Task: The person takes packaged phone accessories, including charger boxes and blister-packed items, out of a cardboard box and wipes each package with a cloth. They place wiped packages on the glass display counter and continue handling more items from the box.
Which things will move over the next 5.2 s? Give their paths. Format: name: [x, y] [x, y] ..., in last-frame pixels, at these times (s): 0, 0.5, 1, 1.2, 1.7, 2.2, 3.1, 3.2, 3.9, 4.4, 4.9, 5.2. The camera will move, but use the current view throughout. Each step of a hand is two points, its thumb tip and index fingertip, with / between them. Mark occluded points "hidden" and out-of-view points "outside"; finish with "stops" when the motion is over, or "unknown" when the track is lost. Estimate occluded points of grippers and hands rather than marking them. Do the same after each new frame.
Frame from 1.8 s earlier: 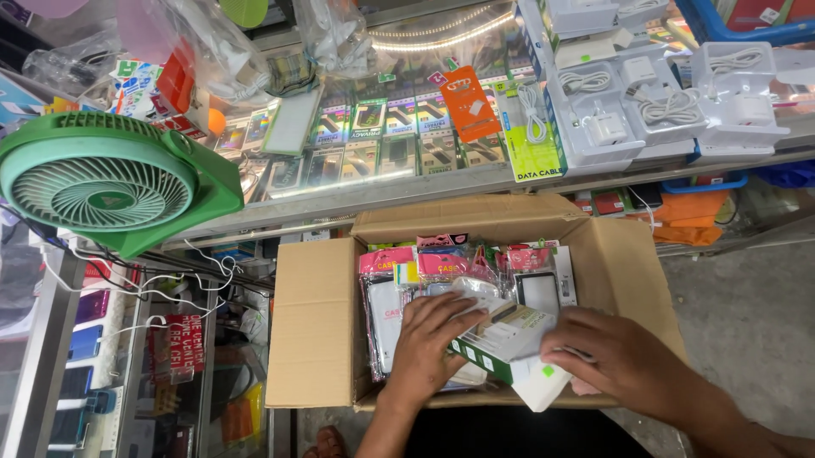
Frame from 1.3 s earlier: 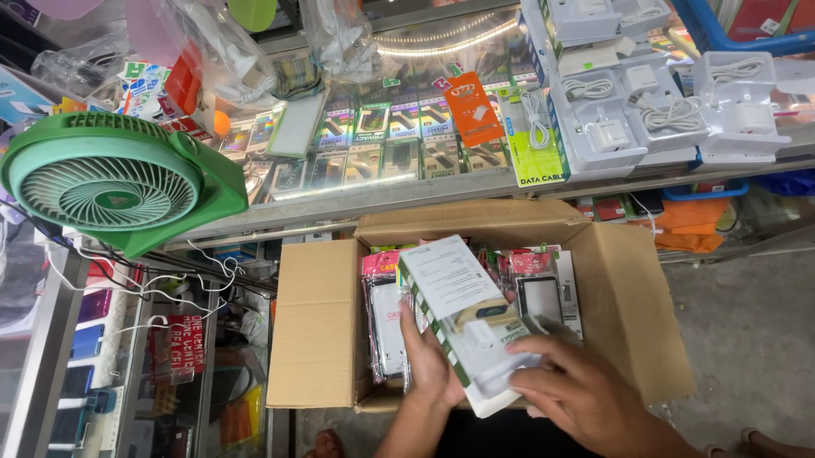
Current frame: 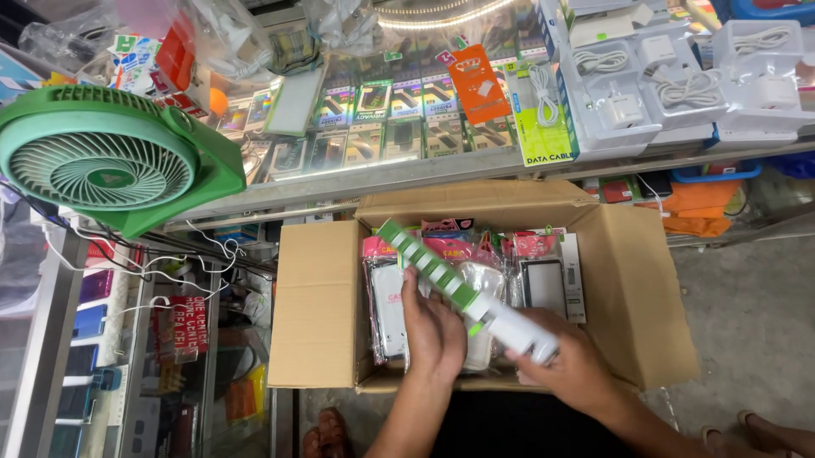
white and green charger box: [427, 265] [383, 265] [449, 307] [442, 283] [442, 283] [442, 283] [442, 283] [442, 283] [442, 283] [442, 283] [505, 277] hidden
white tray with charger and cable: [512, 328] [550, 304] [556, 287] [519, 283] [489, 300] [500, 292] [589, 298] [593, 303] [565, 309] [569, 311] [563, 326] [565, 318]
pink and grey cloth: [528, 371] [575, 385] [575, 381] [541, 382] [612, 351] [511, 349] [562, 365] [544, 352] [486, 288] [510, 324] [510, 332] [496, 342]
left hand: [404, 273]/[431, 258] [356, 263]/[367, 247] [439, 287]/[397, 246] [471, 332]/[462, 261] [473, 299]/[476, 275] [487, 304]/[504, 289] [550, 362]/[538, 337] [524, 358]/[511, 341] [490, 296]/[475, 290] [521, 333]/[508, 314] [530, 344]/[513, 324] [521, 321]/[509, 324]
right hand: [517, 363]/[512, 327] [595, 330]/[570, 316] [603, 318]/[576, 307] [570, 320]/[539, 311] [623, 340]/[614, 287] [535, 301]/[541, 263] [595, 315]/[571, 297] [605, 306]/[580, 287] [582, 300]/[562, 274] [582, 308]/[570, 277] [577, 311]/[553, 294] [576, 305]/[550, 293]

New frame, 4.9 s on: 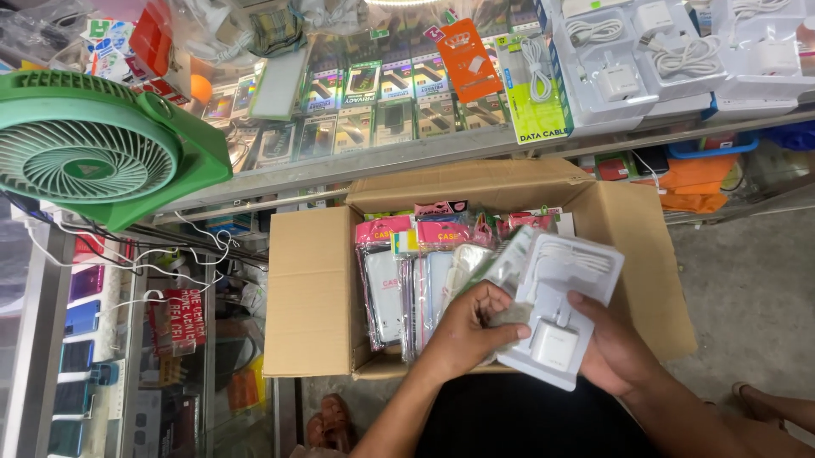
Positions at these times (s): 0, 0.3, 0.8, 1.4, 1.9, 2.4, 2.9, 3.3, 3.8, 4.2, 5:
white tray with charger and cable: [560, 309] [563, 301] [555, 303] [531, 302] [538, 294] [557, 268] [532, 267] [532, 260] [548, 304] [556, 289] [573, 295]
pink and grey cloth: [508, 318] [494, 329] [503, 323] [495, 310] [502, 309] [517, 293] [522, 299] [516, 292] [508, 332] stops
left hand: [528, 329]/[510, 309] [518, 307]/[506, 310] [521, 322]/[502, 307] [518, 297]/[476, 306] [516, 293]/[499, 280] [523, 277]/[507, 267] [529, 278]/[509, 274] [521, 273]/[511, 264] [527, 311]/[519, 297] [530, 323]/[539, 315] [504, 300]/[507, 285]
right hand: [574, 294]/[549, 278] [573, 288]/[546, 277] [568, 288]/[541, 279] [542, 291]/[520, 281] [544, 286]/[524, 273] [565, 271]/[539, 252] [569, 248]/[526, 255] [569, 241]/[530, 246] [595, 293]/[556, 282] [604, 284]/[561, 273] [623, 285]/[575, 267]

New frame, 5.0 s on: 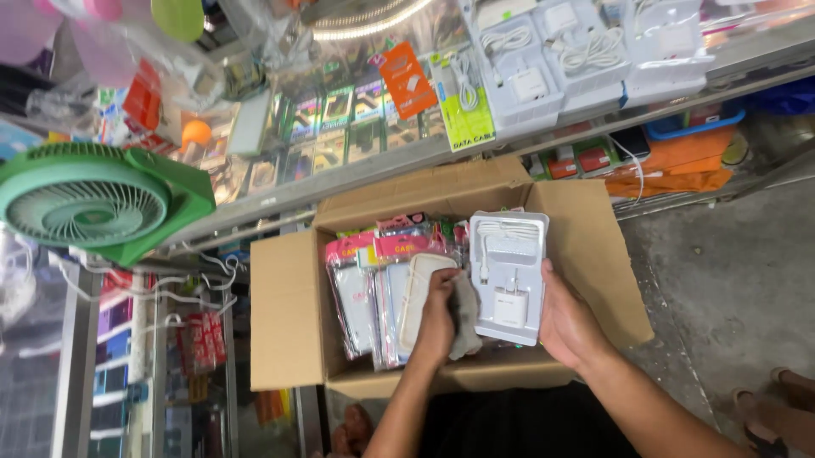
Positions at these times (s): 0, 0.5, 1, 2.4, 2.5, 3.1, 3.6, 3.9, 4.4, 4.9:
white and green charger box: hidden [509, 284] [509, 284] [478, 298] [478, 301] [463, 270] [455, 338] [465, 278] [458, 310] [446, 283]
white tray with charger and cable: [508, 276] [456, 265] [443, 276] [605, 275] [629, 272] [610, 285] [485, 333] [486, 351] [498, 353] [485, 336]
pink and grey cloth: [463, 314] [430, 284] [410, 317] [367, 294] [363, 292] [392, 290] [416, 330] [418, 314] [404, 303] hidden
left hand: [451, 286]/[460, 272] [451, 290]/[427, 274] [438, 291]/[429, 248] [429, 312]/[427, 276] [421, 317]/[430, 278] [421, 278]/[417, 268] [431, 289]/[447, 278] [429, 263]/[445, 267] [382, 259]/[399, 259] [434, 312]/[453, 297]
right hand: [547, 262]/[512, 250] [484, 269]/[463, 254] [469, 278]/[453, 272] [627, 282]/[613, 260] [649, 284]/[636, 261] [627, 287]/[617, 263] [498, 323]/[502, 318] [493, 336]/[498, 296] [508, 340]/[506, 296] [492, 323]/[500, 286]

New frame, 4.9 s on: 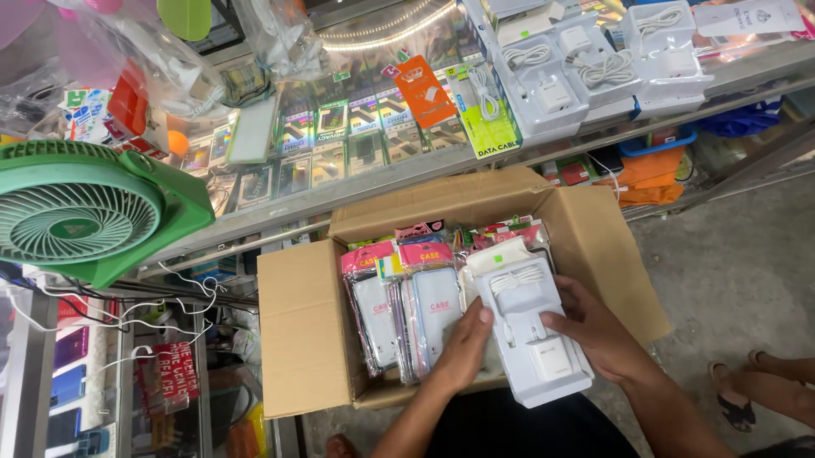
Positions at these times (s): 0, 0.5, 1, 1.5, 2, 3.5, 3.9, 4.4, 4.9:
white and green charger box: [488, 282] [480, 260] [494, 244] [492, 239] [510, 168] [508, 89] stops
white tray with charger and cable: [536, 331] [511, 324] [525, 316] [525, 308] [544, 231] [541, 76] stops
pink and grey cloth: hidden hidden hidden hidden [458, 321] [451, 330] stops
left hand: [489, 310]/[498, 295] [479, 297]/[485, 283] [487, 289]/[467, 256] [501, 295]/[462, 255] [424, 282]/[425, 248] [430, 293]/[436, 276] [430, 295]/[438, 280] [415, 299]/[425, 285] [419, 299]/[429, 286]
right hand: [544, 317]/[540, 282] [537, 326]/[527, 300] [545, 308]/[539, 280] [544, 297]/[535, 269] [569, 219]/[560, 190] [559, 66]/[569, 64] [567, 57]/[573, 55] [681, 100]/[728, 55] [655, 126]/[691, 73]

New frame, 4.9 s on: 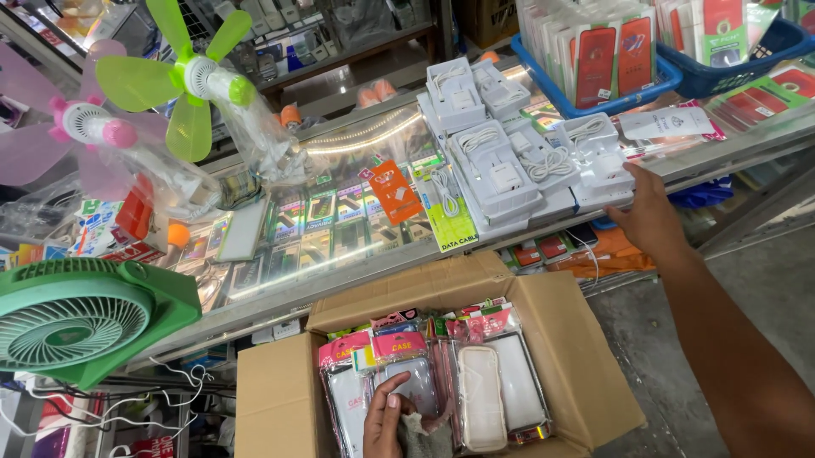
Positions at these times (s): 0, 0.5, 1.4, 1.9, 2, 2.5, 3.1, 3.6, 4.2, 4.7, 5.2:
pink and grey cloth: [427, 433] [428, 438] [355, 448] [351, 446] [344, 443] [402, 453] [518, 372] [498, 418] [502, 416] [510, 425] [510, 425]
bagged cream-edged clear phone case: [481, 396] [481, 396] [483, 397] [512, 382] [522, 374] [503, 362] [503, 362] [503, 362] [503, 362] [508, 364] [499, 387]
left hand: [394, 393]/[405, 377] [401, 392]/[412, 374] [304, 405]/[320, 395] [309, 408]/[322, 396] [293, 405]/[307, 394] [376, 411]/[396, 403] [387, 426]/[341, 386] [393, 433]/[350, 391] [376, 425]/[346, 381] [385, 424]/[357, 385] [382, 423]/[353, 383]
right hand: [606, 210]/[628, 164] [606, 233]/[640, 199] [477, 404]/[495, 357] [509, 387]/[519, 377] [518, 382]/[529, 372] [467, 453]/[463, 407] [514, 408]/[531, 388] [491, 397]/[492, 352] [499, 395]/[510, 385] [476, 320]/[488, 300] [495, 351]/[499, 347]

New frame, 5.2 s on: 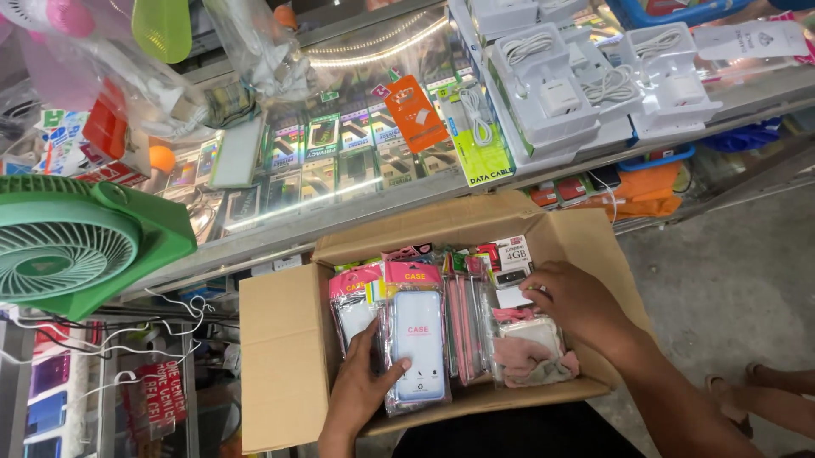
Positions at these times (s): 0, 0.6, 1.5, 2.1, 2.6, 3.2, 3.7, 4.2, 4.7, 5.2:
bagged cream-edged clear phone case: [530, 332] [497, 333] stops
white and green charger box: hidden [478, 362] [458, 357] [472, 373] [457, 325] [471, 349] [475, 355] [484, 366] [486, 368] [488, 395]
left hand: [406, 361]/[374, 320] [483, 383]/[471, 332] [440, 372]/[425, 334] [457, 425]/[458, 344] [465, 378]/[426, 321] [468, 385]/[446, 336] [474, 395]/[460, 343] [496, 419]/[463, 347] [487, 428]/[464, 352] [465, 454]/[470, 362]
right hand: [527, 296]/[530, 291] [514, 371]/[504, 344] [506, 420]/[509, 390] [502, 384]/[494, 372] [513, 378]/[511, 352] [521, 377]/[511, 338] [518, 419]/[496, 300] [502, 444]/[493, 308] [509, 436]/[491, 313] [518, 442]/[501, 357]

